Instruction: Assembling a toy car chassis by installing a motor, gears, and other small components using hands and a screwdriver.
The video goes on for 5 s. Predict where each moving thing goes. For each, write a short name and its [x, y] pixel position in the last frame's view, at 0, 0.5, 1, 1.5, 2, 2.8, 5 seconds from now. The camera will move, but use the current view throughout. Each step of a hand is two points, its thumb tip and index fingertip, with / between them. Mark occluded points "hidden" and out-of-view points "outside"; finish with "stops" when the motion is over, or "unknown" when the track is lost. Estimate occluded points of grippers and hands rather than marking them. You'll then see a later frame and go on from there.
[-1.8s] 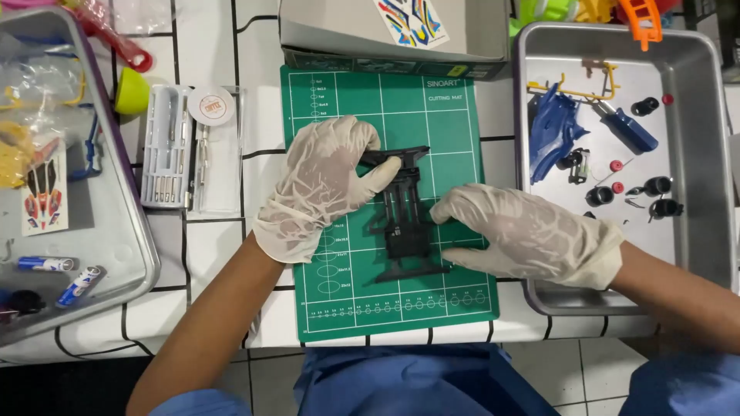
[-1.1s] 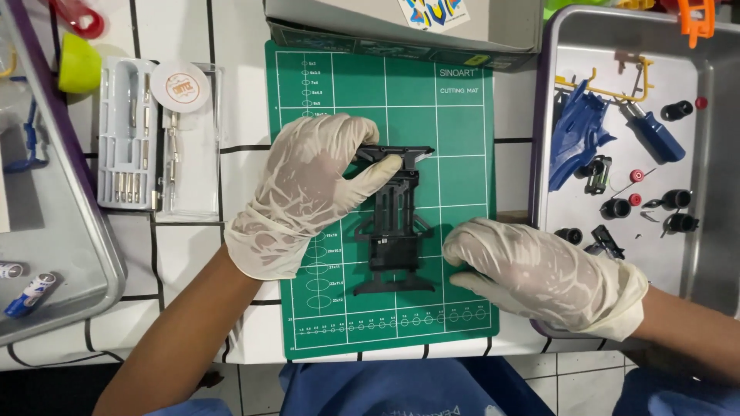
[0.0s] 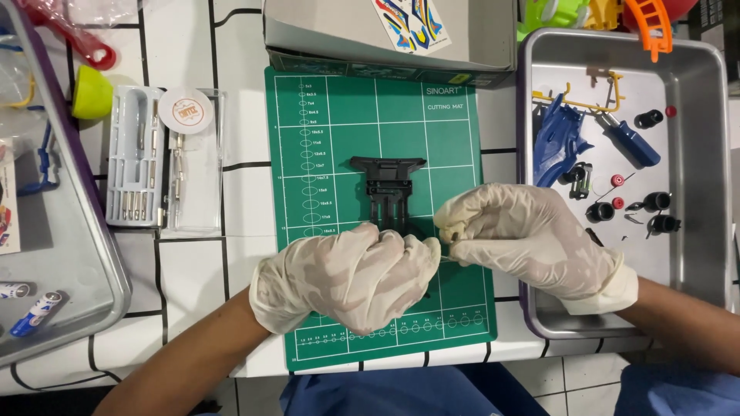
black toy car chassis: [390, 208] [390, 232] [407, 254] [412, 253] [412, 253] [412, 253] [428, 247]
small metal contact strip: [446, 259] [439, 231] [434, 229] [429, 226] [424, 228] [436, 226] [523, 246]
left hand: [427, 266]/[424, 249] [378, 163]/[367, 143] [398, 191]/[385, 173] [420, 235]/[398, 200] [400, 218]/[405, 205] [388, 246]/[385, 214] [405, 288]/[396, 210]
right hand: [458, 253]/[447, 223] [455, 229]/[454, 202] [415, 248]/[402, 240] [445, 219]/[452, 190] [446, 232]/[442, 191] [443, 237]/[442, 212] [551, 254]/[551, 200]

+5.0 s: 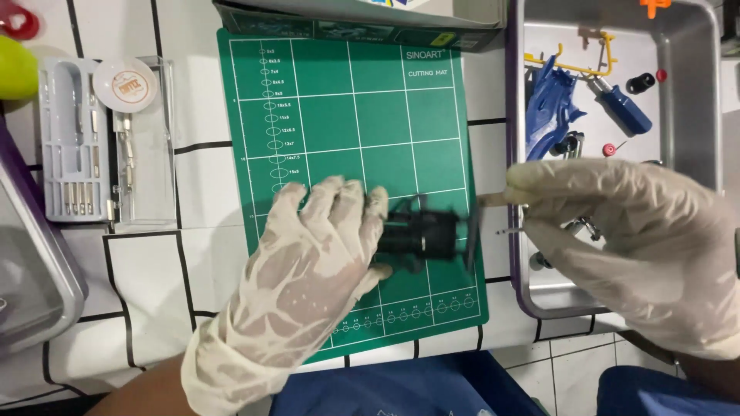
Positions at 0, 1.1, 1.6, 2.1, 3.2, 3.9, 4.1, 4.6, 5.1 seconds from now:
black toy car chassis: [407, 235] [380, 276] [394, 266] [394, 266] [394, 266] [394, 266] [379, 275] [388, 264] [388, 264]
small metal contact strip: [509, 231] hidden [405, 249] [435, 245] [400, 246] hidden hidden hidden hidden
left hand: [387, 277]/[373, 194] [404, 339]/[369, 283] [406, 262]/[394, 271] [417, 300]/[436, 273] [391, 271]/[395, 257] [378, 287]/[365, 253] [377, 286]/[362, 246] [393, 258]/[389, 252] [394, 277]/[389, 288]
right hand: [539, 238]/[538, 178] [394, 222]/[372, 192] [417, 253]/[411, 215] [448, 247]/[447, 211] [424, 271]/[423, 232] [405, 216]/[383, 200] [398, 213]/[378, 197] [403, 238]/[389, 203] [410, 269]/[389, 247]

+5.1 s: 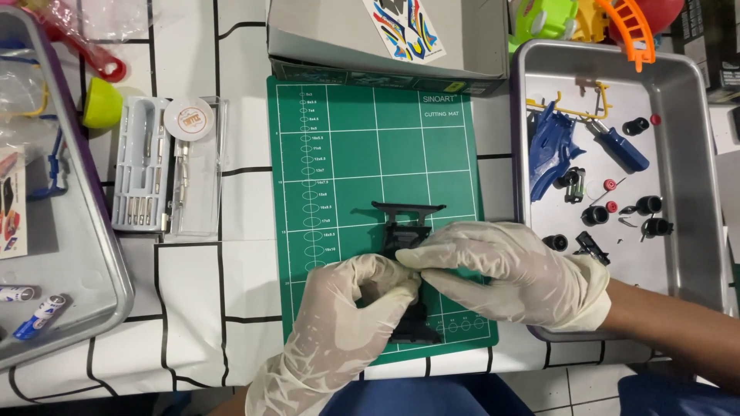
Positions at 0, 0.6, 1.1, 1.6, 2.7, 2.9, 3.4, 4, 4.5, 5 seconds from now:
small metal contact strip: hidden [409, 252] [416, 250] [427, 240] [420, 238] [417, 241] [411, 247] [404, 249] hidden hidden
left hand: [411, 284]/[406, 294] [386, 252]/[391, 256] [402, 246]/[402, 254] [426, 260]/[418, 227] [418, 240]/[419, 203] [415, 244]/[420, 204] [386, 257]/[383, 227] [378, 262]/[384, 243] stops
right hand: [426, 273]/[409, 250] [431, 256]/[413, 221] [431, 242]/[416, 217] [448, 226]/[453, 213] [431, 240]/[435, 218] [424, 246]/[422, 224] [420, 236]/[420, 230] [417, 251]/[414, 249] [425, 240]/[427, 246] [456, 251]/[435, 237]

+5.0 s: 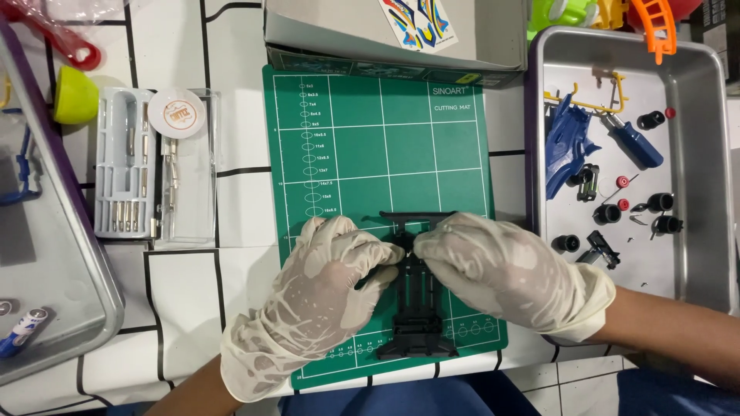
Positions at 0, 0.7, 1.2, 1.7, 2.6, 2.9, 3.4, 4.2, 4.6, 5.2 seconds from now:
blue car body shell: [569, 143] [569, 143] [569, 143] [569, 143] [569, 143] [569, 143] [569, 143] [569, 143] [566, 162] [643, 123]
left hand: [391, 268]/[395, 251] [399, 262]/[389, 277] [384, 272]/[387, 254] [386, 275]/[385, 260] [369, 310]/[358, 246] [362, 343]/[341, 285] [351, 347]/[335, 304] [310, 331]/[288, 280] [314, 333]/[297, 279] [319, 341]/[308, 289]
right hand: [468, 255]/[445, 239] [439, 264]/[439, 255] [454, 262]/[436, 256] [408, 276]/[412, 260] [665, 290]/[660, 241] [614, 300]/[618, 242] [670, 235]/[653, 224] [625, 196]/[615, 164] [581, 200]/[582, 147] [698, 145]/[680, 132]

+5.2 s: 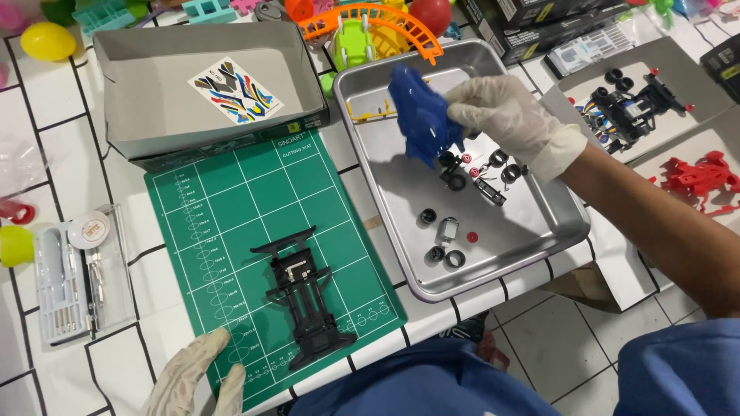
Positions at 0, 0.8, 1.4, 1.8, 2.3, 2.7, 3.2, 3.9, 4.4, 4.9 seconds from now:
blue car body shell: [423, 116] [398, 165] stops
small black bracket with metal contacts: [441, 171] [441, 171] [441, 171] [441, 171] [441, 171] [441, 171] [441, 171] [458, 149] [500, 135] hidden
black toy wheel: [498, 158] [498, 158] [498, 158] [498, 158] [482, 160] [496, 173] [497, 175] [500, 160] [503, 148] [503, 148]
left hand: [245, 372]/[224, 330] [243, 359]/[227, 321] [238, 357]/[227, 328] [275, 366]/[262, 335] [248, 369]/[242, 332] [249, 365]/[241, 332] [245, 373]/[240, 338] [239, 367]/[242, 362] [234, 369]/[227, 337] [240, 399]/[234, 374]
right hand: [449, 118]/[444, 113] [465, 180]/[448, 165] [505, 195]/[490, 172] [504, 164]/[489, 153] [489, 168]/[473, 152] [505, 174]/[490, 167] [493, 175]/[485, 160] [461, 152]/[455, 147] [511, 139]/[499, 132] [508, 185]/[489, 177]

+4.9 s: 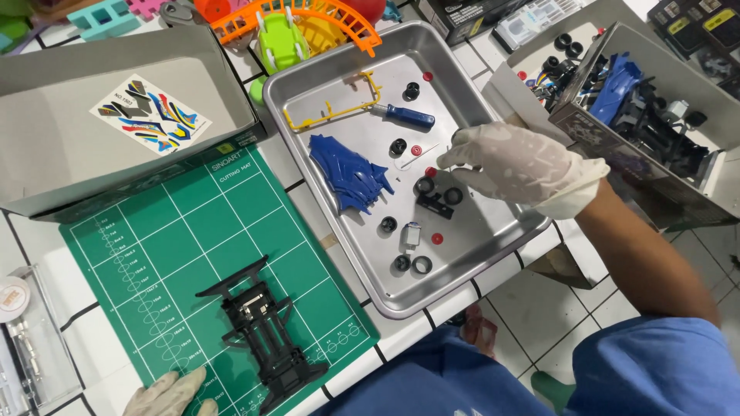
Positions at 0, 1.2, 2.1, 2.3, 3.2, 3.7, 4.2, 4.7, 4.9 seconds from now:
black toy car chassis: [261, 334] [261, 334] [261, 334] [261, 334] [267, 332] [246, 343] [240, 349] [247, 346] [248, 343]
small silver motor: [412, 236] [411, 231] [424, 220] [427, 222] [292, 275] [264, 301] [239, 301] [229, 318] [233, 316]
left hand: outside/[215, 412] [232, 407]/[203, 377] [215, 366]/[193, 332] [213, 343]/[184, 308] [208, 308]/[208, 265] [191, 318]/[184, 289] [203, 295]/[197, 268] [211, 294]/[204, 293] [214, 293]/[204, 294]
right hand: [471, 179]/[451, 171] [420, 239]/[407, 224] [445, 232]/[414, 217] [437, 243]/[417, 224] [307, 275]/[290, 272] [271, 308]/[257, 290] [253, 306]/[228, 289] [240, 318]/[223, 312] [240, 318]/[232, 312]

